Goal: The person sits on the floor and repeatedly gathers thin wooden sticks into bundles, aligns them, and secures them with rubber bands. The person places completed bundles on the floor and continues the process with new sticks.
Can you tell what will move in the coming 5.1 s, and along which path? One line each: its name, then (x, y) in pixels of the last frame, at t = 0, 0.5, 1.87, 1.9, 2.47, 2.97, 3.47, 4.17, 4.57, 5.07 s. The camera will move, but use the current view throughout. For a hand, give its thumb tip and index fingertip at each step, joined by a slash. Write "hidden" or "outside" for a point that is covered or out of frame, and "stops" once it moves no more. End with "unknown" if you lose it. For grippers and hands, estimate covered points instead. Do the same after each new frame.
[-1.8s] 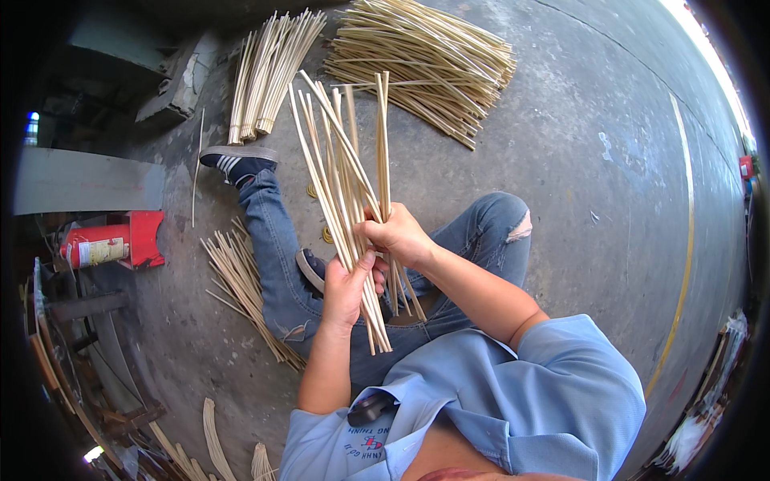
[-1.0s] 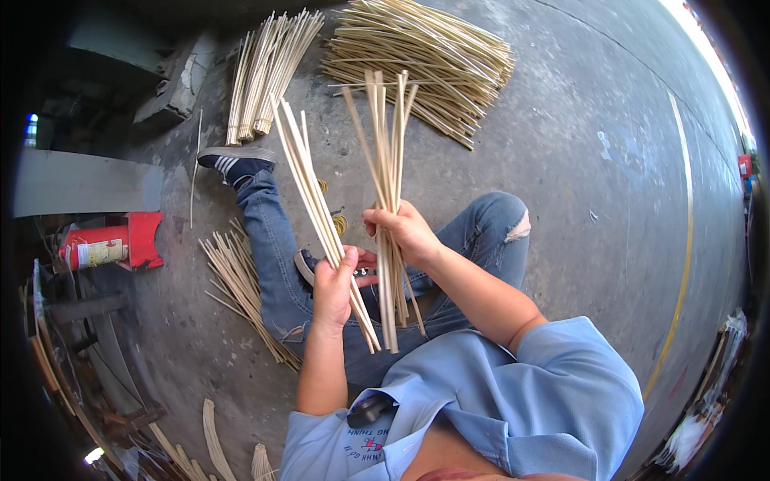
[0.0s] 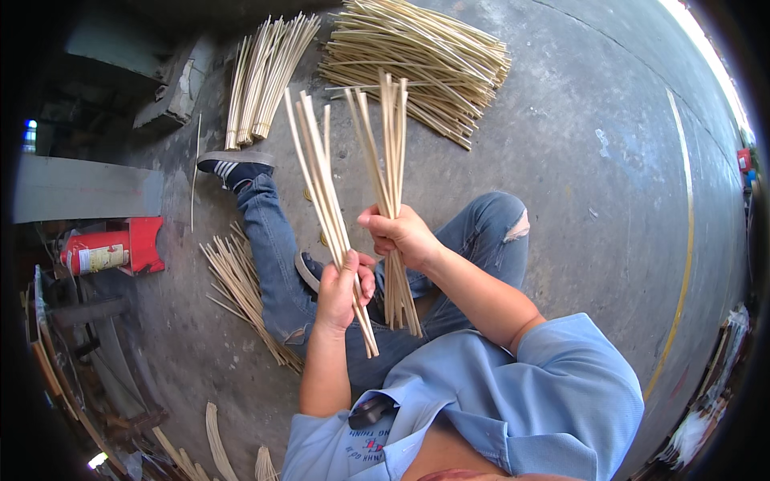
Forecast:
thick bundle of wooden sticks: (243, 292) (243, 292) (243, 292) (243, 292) (255, 325) (245, 311) (240, 312) (320, 109) (382, 216) (347, 231)
handful of wooden sticks: (391, 204) (507, 132) (243, 267) (243, 266) (253, 276) hidden hidden hidden hidden hidden
small bunch of wooden sticks: (332, 222) (366, 100) (346, 124) stops
left hand: (348, 249)/(369, 263) (365, 93)/(350, 108) (253, 326)/(255, 328) (254, 326)/(255, 327) (254, 311)/(262, 309) (250, 305)/(271, 304) (237, 312)/(258, 303) unknown
right hand: (363, 217)/(365, 220) (443, 165)/(450, 177) (266, 279)/(271, 273) (267, 278)/(272, 273) (265, 296)/(272, 294) (260, 311)/(275, 309) (245, 317)/(257, 312) (298, 237)/(279, 189) (365, 250)/(349, 205) (363, 250)/(342, 202)

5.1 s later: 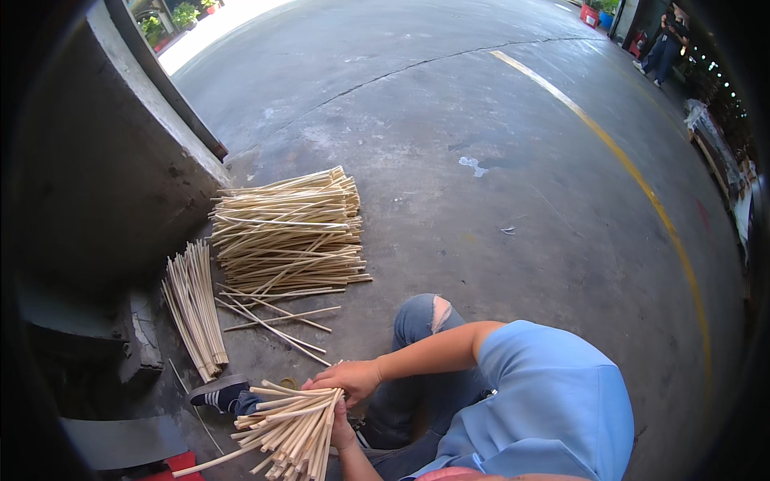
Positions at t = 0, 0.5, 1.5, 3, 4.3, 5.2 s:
thick bundle of wooden sticks: (298, 423) (296, 420) (293, 400) (325, 278) (345, 266) (363, 302)
left hand: (343, 399)/(302, 385) (332, 417)/(285, 402) (335, 396)/(308, 388) (301, 345)/(301, 334) (333, 341)/(332, 330) (314, 373)/(314, 364)
right hand: (341, 412)/(300, 392) (333, 430)/(285, 390) (317, 417)/(290, 385) (332, 354)/(325, 338) (370, 343)/(364, 329) (363, 346)/(338, 334)

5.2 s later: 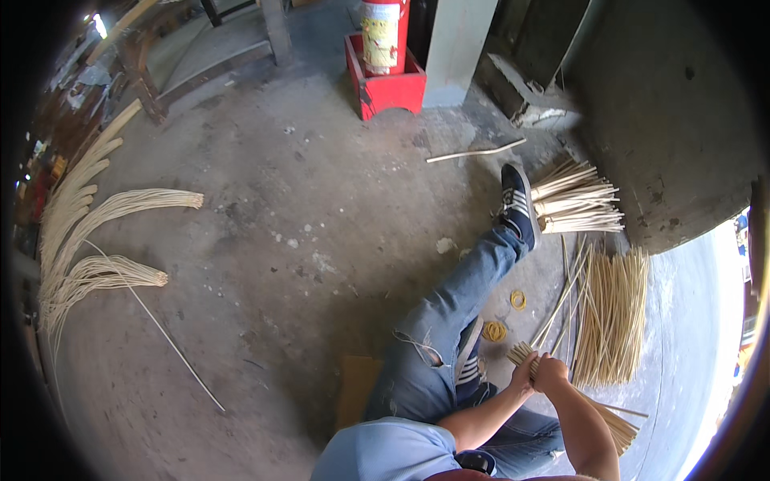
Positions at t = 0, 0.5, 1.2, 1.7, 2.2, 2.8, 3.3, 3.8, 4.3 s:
thick bundle of wooden sticks: (584, 403) (529, 359) (609, 373) (598, 388) (589, 402) (539, 385) (567, 402) (567, 427) (562, 418)
left hand: (537, 342)/(543, 345) (537, 342)/(530, 338) (533, 356)/(555, 356) (557, 365)/(560, 365) (553, 356)/(558, 365) (539, 367)/(546, 370) (580, 398)/(585, 388) (581, 407)/(585, 395) (576, 393)/(581, 387)
right hand: (534, 385)/(546, 362) (526, 379)/(539, 359) (552, 392)/(554, 382) (537, 395)/(542, 385) (527, 384)/(535, 376) (531, 402)/(542, 389) (548, 415)/(570, 392) (544, 427)/(552, 405) (543, 414)/(551, 395)

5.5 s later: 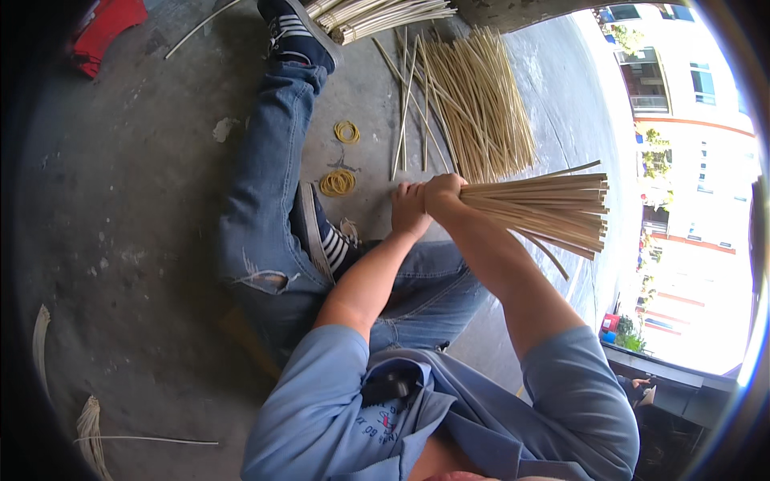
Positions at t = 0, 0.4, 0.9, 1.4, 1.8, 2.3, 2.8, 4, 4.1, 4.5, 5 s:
thick bundle of wooden sticks: (505, 204) (505, 222) (485, 278) (482, 278) (481, 276) (481, 276) (480, 276) (481, 276) (480, 276) (505, 285) (524, 287)
yellow rubber band: hidden hidden hidden hidden (349, 133) (349, 133) (341, 130) (365, 137) (364, 140) (413, 159) (494, 269)
left hand: (441, 205)/(439, 189) (369, 127)/(369, 130) (345, 140)/(340, 140) (345, 130)/(340, 129) (348, 124)/(344, 123) (348, 130)/(347, 124) (342, 136)/(339, 133) (369, 134)/(366, 131) (369, 135)/(366, 131) (412, 156)/(409, 155) (487, 268)/(495, 263)
right hand: (444, 204)/(446, 195) (499, 238)/(506, 219) (480, 291)/(483, 273) (479, 291)/(483, 278) (479, 291)/(481, 276) (478, 292)/(480, 275) (478, 292)/(479, 274) (477, 291)/(479, 275) (476, 291)/(479, 275) (498, 290)/(490, 272) (521, 290)/(504, 264)

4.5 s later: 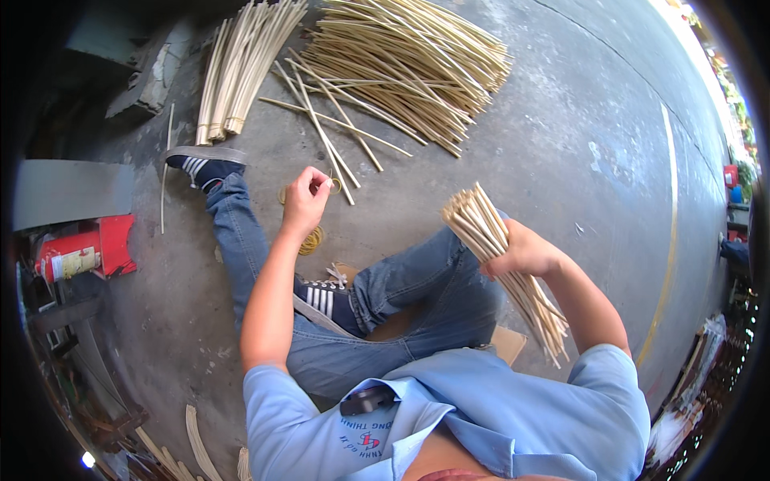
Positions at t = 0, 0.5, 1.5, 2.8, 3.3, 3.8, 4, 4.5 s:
thick bundle of wooden sticks: (499, 255) (501, 265) (500, 272) (509, 256) (493, 253) (493, 266) (502, 248) (499, 242)
yellow rubber band: (332, 184) (448, 260) (444, 265) (424, 268) (448, 247) (449, 268) (454, 262) (448, 274)
left hand: (330, 182)/(326, 184) (440, 263)/(441, 255) (428, 262)/(429, 258) (428, 292)/(422, 244) (440, 266)/(422, 244) (446, 297)/(425, 251) (440, 312)/(422, 312) (425, 326)/(420, 319)
right hand: (485, 271)/(475, 246) (484, 280)/(454, 249) (476, 285)/(461, 260) (467, 275)/(461, 250) (472, 268)/(471, 238) (478, 283)/(466, 249) (482, 251)/(489, 228) (479, 239)/(486, 216)

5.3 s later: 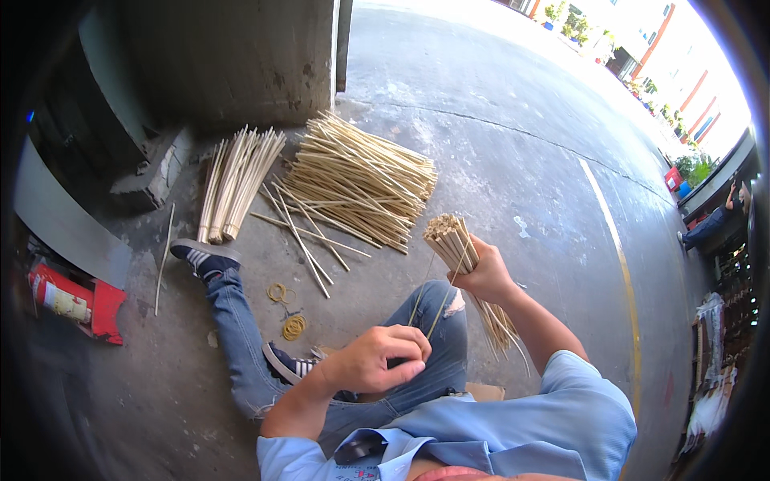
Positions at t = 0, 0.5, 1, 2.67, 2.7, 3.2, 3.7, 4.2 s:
thick bundle of wooden sticks: (469, 271) (472, 243) (451, 252) (439, 291) (439, 290) (445, 311) (444, 299) (451, 288)
yellow rubber band: (440, 301) (406, 249) (393, 258) (405, 289) (405, 288) (390, 323) (399, 294) (414, 273)
left hand: (417, 365)/(411, 367) (361, 282)/(348, 244) (378, 254)/(384, 213) (407, 324)/(399, 332) (409, 326)/(400, 334) (371, 280)/(392, 286) (398, 332)/(397, 334) (387, 327)/(381, 312)
right hand: (451, 274)/(454, 251) (452, 248)/(462, 222) (443, 269)/(442, 240) (427, 305)/(425, 286) (427, 305)/(425, 286) (430, 340)/(414, 324) (428, 310)/(425, 292) (433, 292)/(431, 272)

